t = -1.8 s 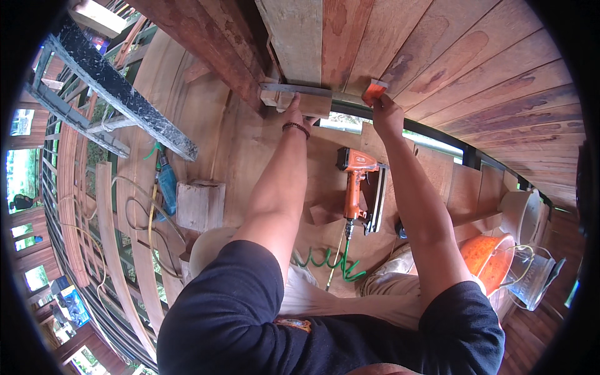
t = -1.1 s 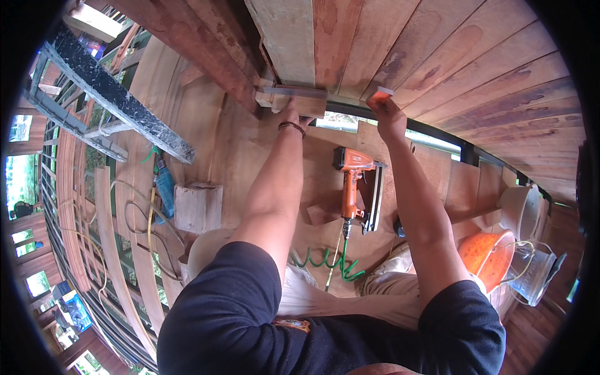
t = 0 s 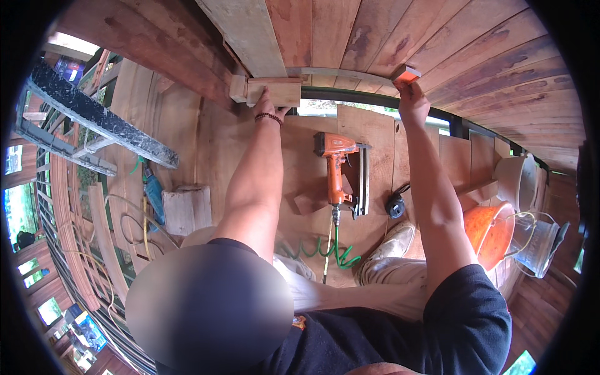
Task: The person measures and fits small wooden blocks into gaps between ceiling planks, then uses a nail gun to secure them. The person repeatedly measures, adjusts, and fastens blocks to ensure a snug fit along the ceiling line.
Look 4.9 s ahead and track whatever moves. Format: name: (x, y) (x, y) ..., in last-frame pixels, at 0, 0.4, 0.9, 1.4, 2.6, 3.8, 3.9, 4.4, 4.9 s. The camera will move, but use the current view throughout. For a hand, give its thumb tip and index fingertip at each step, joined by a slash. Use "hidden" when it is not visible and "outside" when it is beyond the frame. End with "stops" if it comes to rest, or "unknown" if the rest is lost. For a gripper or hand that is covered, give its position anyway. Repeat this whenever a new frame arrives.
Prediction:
metal try square with orange handle: (352, 74) (351, 74) (354, 75) (359, 76) (358, 76) (307, 83) stops
left hand: (264, 85)/(267, 88) (264, 86)/(268, 88) (263, 86)/(266, 88) (261, 87)/(265, 89) (262, 87)/(266, 89) (247, 94)/(263, 89) stops
right hand: (403, 83)/(402, 83) (403, 83)/(401, 83) (403, 82)/(401, 83) (402, 84)/(401, 86) (403, 84)/(403, 85) (343, 82)/(344, 84) stops

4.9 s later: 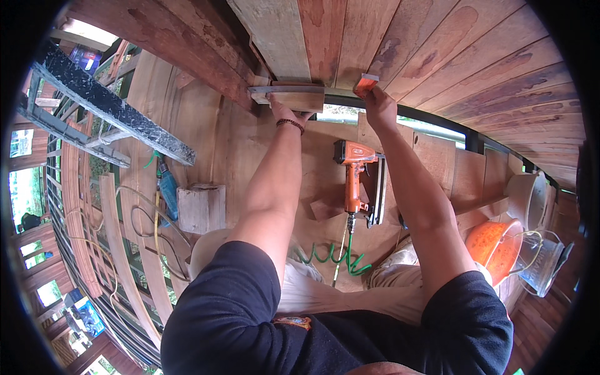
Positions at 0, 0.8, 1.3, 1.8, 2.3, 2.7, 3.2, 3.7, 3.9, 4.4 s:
wooden block: (299, 98) (299, 98) (302, 97) (304, 97) (299, 92) (317, 104) (390, 138) (444, 174) (444, 179) (428, 187)
metal try square with orange handle: (331, 91) (331, 91) (332, 90) (335, 91) (381, 102) (429, 167) (428, 195) (440, 211) stops
left hand: (267, 93)/(286, 90) (268, 95)/(287, 89) (271, 94)/(287, 91) (273, 92)/(290, 87) (290, 91)/(294, 95) (293, 92)/(303, 89) (388, 118)/(393, 114) (439, 188)/(447, 159) (442, 189)/(446, 163) (550, 268)/(579, 210)
right hand: (367, 90)/(366, 92) (361, 90)/(367, 94) (367, 91)/(367, 92) (369, 91)/(370, 93) (426, 93)/(426, 99) (450, 197)/(446, 195) (438, 230)/(434, 230) (435, 209)/(461, 181) (435, 205)/(457, 177) (448, 193)/(432, 185)

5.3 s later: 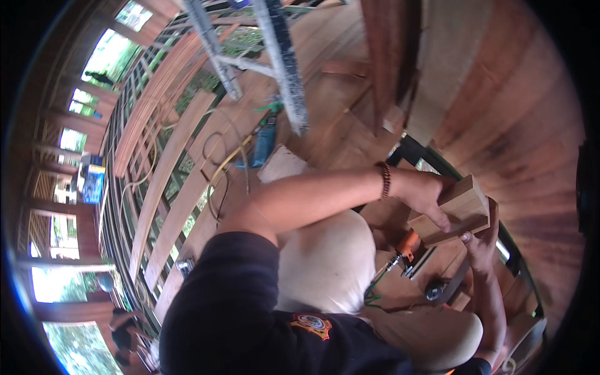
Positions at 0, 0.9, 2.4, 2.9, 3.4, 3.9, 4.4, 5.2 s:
wooden block: (455, 212) (426, 237) hidden hidden hidden hidden hidden hidden
left hand: (446, 229)/(455, 198) (433, 236)/(433, 220) unknown
right hand: (463, 234)/(483, 195) (455, 337)/(465, 326) unknown

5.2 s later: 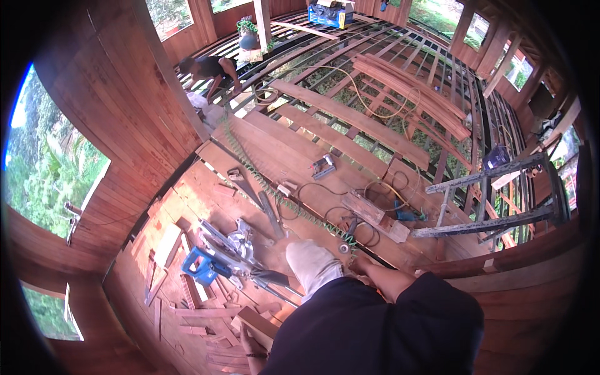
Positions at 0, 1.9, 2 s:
wooden block: (256, 328) (156, 201) (155, 202)
left hand: (239, 325)/(248, 319) (147, 202)/(152, 205) (146, 202)/(151, 208)
right hand: (345, 268)/(348, 265) (159, 165)/(158, 168) (159, 166)/(158, 169)

